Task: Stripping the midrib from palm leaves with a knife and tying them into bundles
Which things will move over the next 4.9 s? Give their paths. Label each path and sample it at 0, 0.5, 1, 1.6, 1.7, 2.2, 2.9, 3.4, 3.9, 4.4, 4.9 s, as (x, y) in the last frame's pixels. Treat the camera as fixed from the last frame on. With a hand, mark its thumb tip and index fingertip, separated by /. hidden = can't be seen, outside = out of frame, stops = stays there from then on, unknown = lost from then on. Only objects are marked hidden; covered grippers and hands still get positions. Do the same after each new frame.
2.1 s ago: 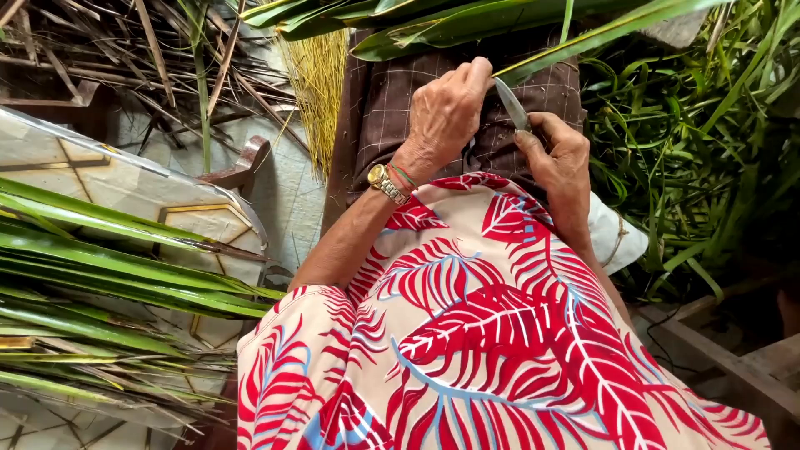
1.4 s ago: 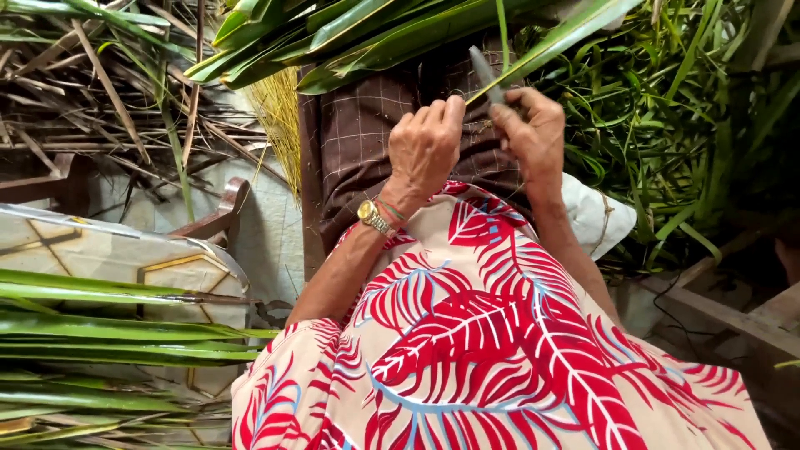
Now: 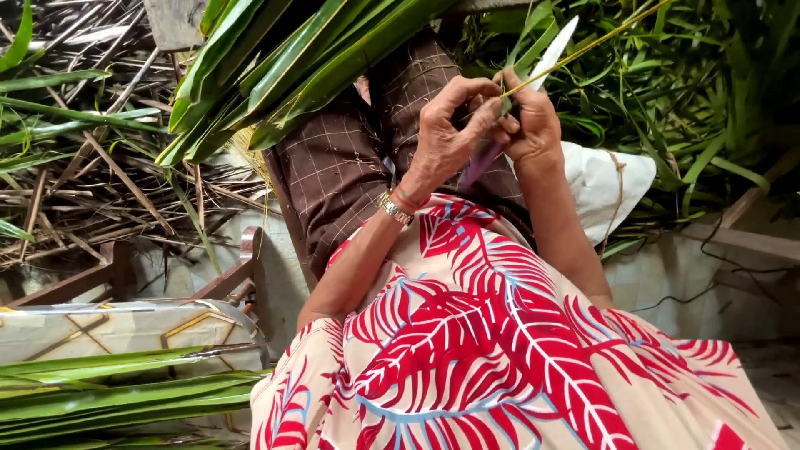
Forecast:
knife with purple handle: (519, 100) (543, 97) (608, 70) (494, 136) (495, 133) (586, 54) (499, 135) (499, 121) (581, 62) (503, 137) (609, 67)
palm leaf with yellow midrib: (590, 46) (543, 21) outside (525, 16) (523, 22) (536, 63) (540, 35) (530, 25) (537, 65) (538, 40) (542, 75)
left hand: (497, 104)/(495, 92) (502, 90)/(503, 101) (462, 75)/(462, 85) (470, 103)/(477, 111) (472, 104)/(479, 111) (448, 152)/(441, 163) (469, 112)/(476, 109) (469, 107)/(470, 110) (465, 143)/(460, 151) (463, 125)/(465, 122) (437, 158)/(434, 165)
right hand: (507, 67)/(497, 81) (528, 60)/(542, 85) (608, 35)/(613, 50) (481, 117)/(476, 92) (483, 112)/(478, 91) (599, 0)/outside (484, 119)/(487, 100) (486, 104)/(491, 89) (586, 9)/(578, 15) (488, 124)/(483, 97) (624, 11)/(620, 12)

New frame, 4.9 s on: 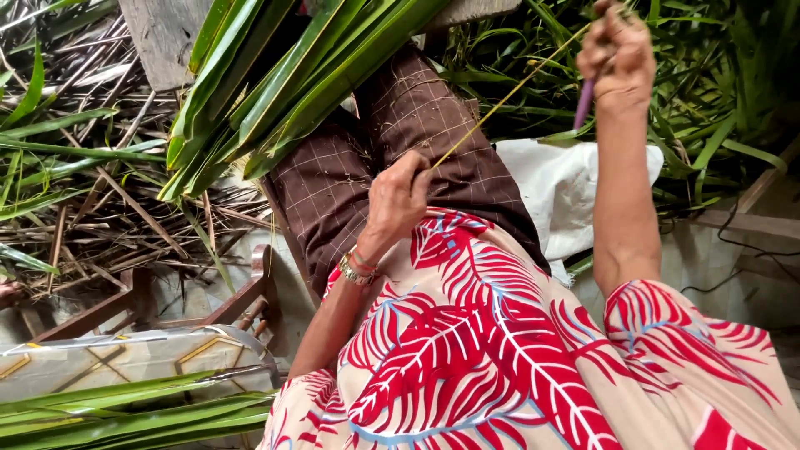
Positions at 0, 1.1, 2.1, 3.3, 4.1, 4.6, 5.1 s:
knife with purple handle: (594, 65) (522, 95) (488, 121) (527, 103) (550, 137) (554, 126) (556, 129)
palm leaf with yellow midrib: (525, 80) (506, 63) (526, 49) (502, 85) hidden hidden hidden
left hand: (426, 171)/(424, 178) (463, 124)/(462, 133) (468, 111)/(473, 116) (452, 139)/(445, 142) (147, 282)/(157, 259) unknown
right hand: (604, 8)/(600, 10) (509, 72)/(514, 59) (478, 121)/(472, 102) (517, 67)/(511, 70) (526, 85)/(523, 90) (526, 75)/(523, 80) (534, 84)/(530, 87)

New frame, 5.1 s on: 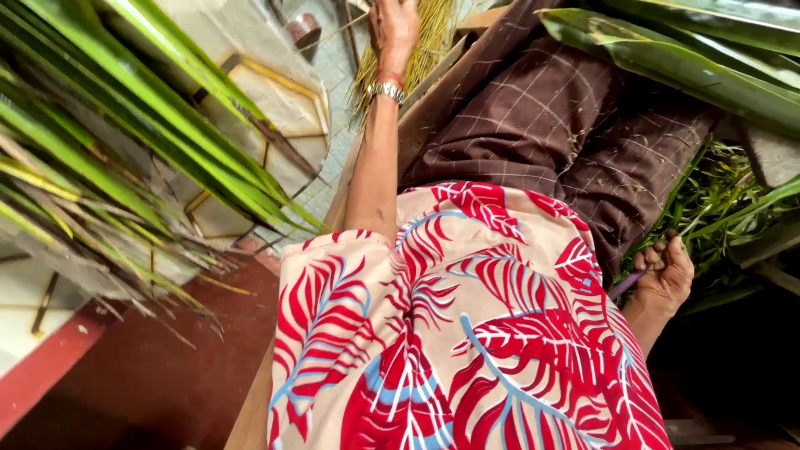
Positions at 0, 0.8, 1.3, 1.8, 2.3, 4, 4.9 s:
knife with purple handle: (645, 270) (654, 259) (696, 207) (699, 176) (715, 179) (705, 284) (665, 257)
palm leaf with yellow midrib: hidden hidden hidden (766, 48) (796, 104) outside outside
right hand: (679, 234)/(671, 230) (673, 228)/(672, 230) (690, 202)/(694, 202) (691, 173)/(704, 163) (703, 176)/(719, 167) (746, 272)/(745, 265) (674, 243)/(680, 249)

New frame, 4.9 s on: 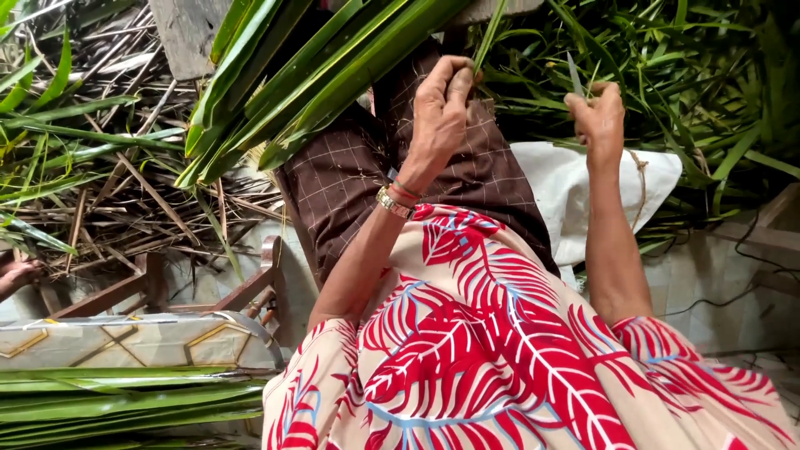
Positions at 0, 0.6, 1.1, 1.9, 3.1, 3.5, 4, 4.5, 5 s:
knife with purple handle: (584, 106) (505, 136) (504, 138) (556, 80) (605, 80) (673, 54) (472, 104) (477, 111) (497, 115)
palm leaf with yellow midrib: (495, 19) (519, 34) (517, 38) (511, 72) (489, 75) (490, 61) (493, 37) (497, 39) (490, 48)
left hand: (469, 72)/(480, 74) (481, 89)/(481, 96) (482, 90)/(480, 104) (416, 163)/(415, 173) (257, 191)/(259, 192) (206, 165)/(212, 174) (448, 96)/(450, 90) (458, 89)/(461, 90) (464, 100)/(461, 107)
right hand: (569, 94)/(590, 86) (493, 115)/(487, 86) (491, 110)/(491, 90) (568, 28)/(568, 25) (637, 22)/(625, 39) (670, 50)/(669, 45) (466, 112)/(463, 80) (472, 108)/(468, 76) (486, 78)/(487, 56)

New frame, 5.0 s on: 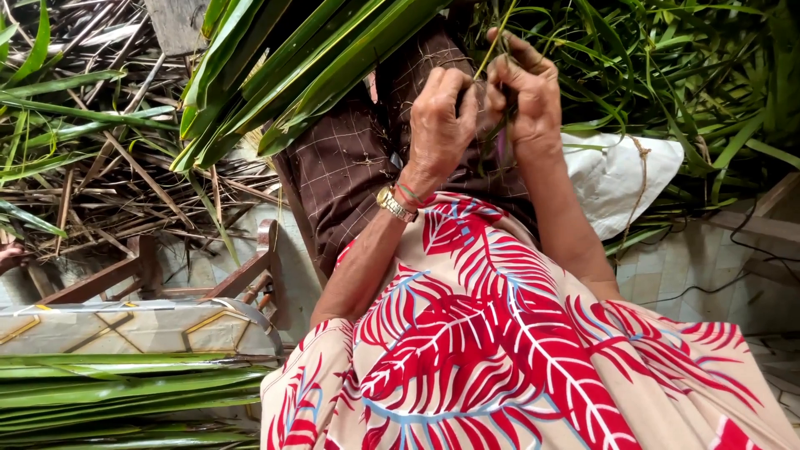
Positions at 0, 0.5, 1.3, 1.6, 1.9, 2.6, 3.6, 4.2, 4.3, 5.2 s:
knife with purple handle: (502, 103) (551, 69) (571, 61) (574, 59) (597, 54) (634, 65) (492, 117) (557, 71) (565, 69) (530, 88)
palm leaf with yellow midrib: (499, 31) (504, 55) (441, 75) (430, 70) (406, 75) (216, 65) (514, 48) (507, 67) stops
left hand: (470, 86)/(466, 94) (427, 136)/(422, 140) (331, 151)/(326, 154) (307, 151)/(300, 151) (253, 154)/(248, 159) (208, 123)/(208, 128) (456, 110)/(451, 114) (417, 136)/(419, 139) (416, 139)/(414, 142) (433, 150)/(437, 166)
right hand: (492, 63)/(494, 40) (555, 17)/(562, 13) (596, 2)/(582, 15) (602, 1)/(589, 12) outside/(613, 6) (654, 4)/(646, 20) (474, 99)/(472, 80) (551, 35)/(556, 34) (565, 29)/(571, 31) (527, 61)/(521, 50)

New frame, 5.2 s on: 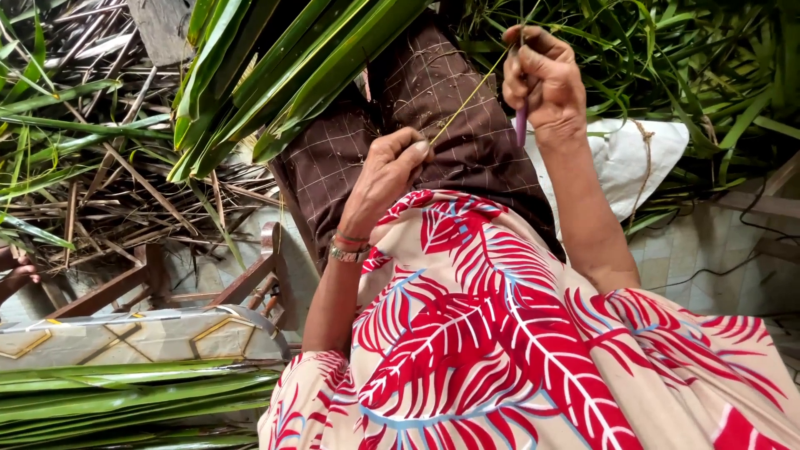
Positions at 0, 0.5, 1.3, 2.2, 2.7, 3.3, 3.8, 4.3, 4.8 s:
knife with purple handle: (521, 77) (541, 68) (591, 55) (665, 41) (578, 65) (519, 91) (505, 95) (554, 65) (615, 61)
palm leaf with yellow midrib: (499, 61) (479, 80) (423, 113) (377, 139) (293, 86) (440, 86) (459, 106) (465, 122) (428, 121)
left hand: (425, 147)/(430, 163) (384, 168)/(386, 185) (307, 192)/(312, 205) (235, 223)/(241, 232) (304, 91)/(291, 81) (467, 124)/(459, 99) (458, 109)/(457, 115) (467, 120)/(465, 130) (428, 126)/(434, 135)
right hand: (517, 50)/(510, 38) (545, 25)/(535, 13) (601, 5)/(605, 10) outside (563, 49)/(564, 25) (510, 64)/(499, 47) (489, 96)/(487, 80) (543, 31)/(544, 18) (593, 60)/(597, 38)

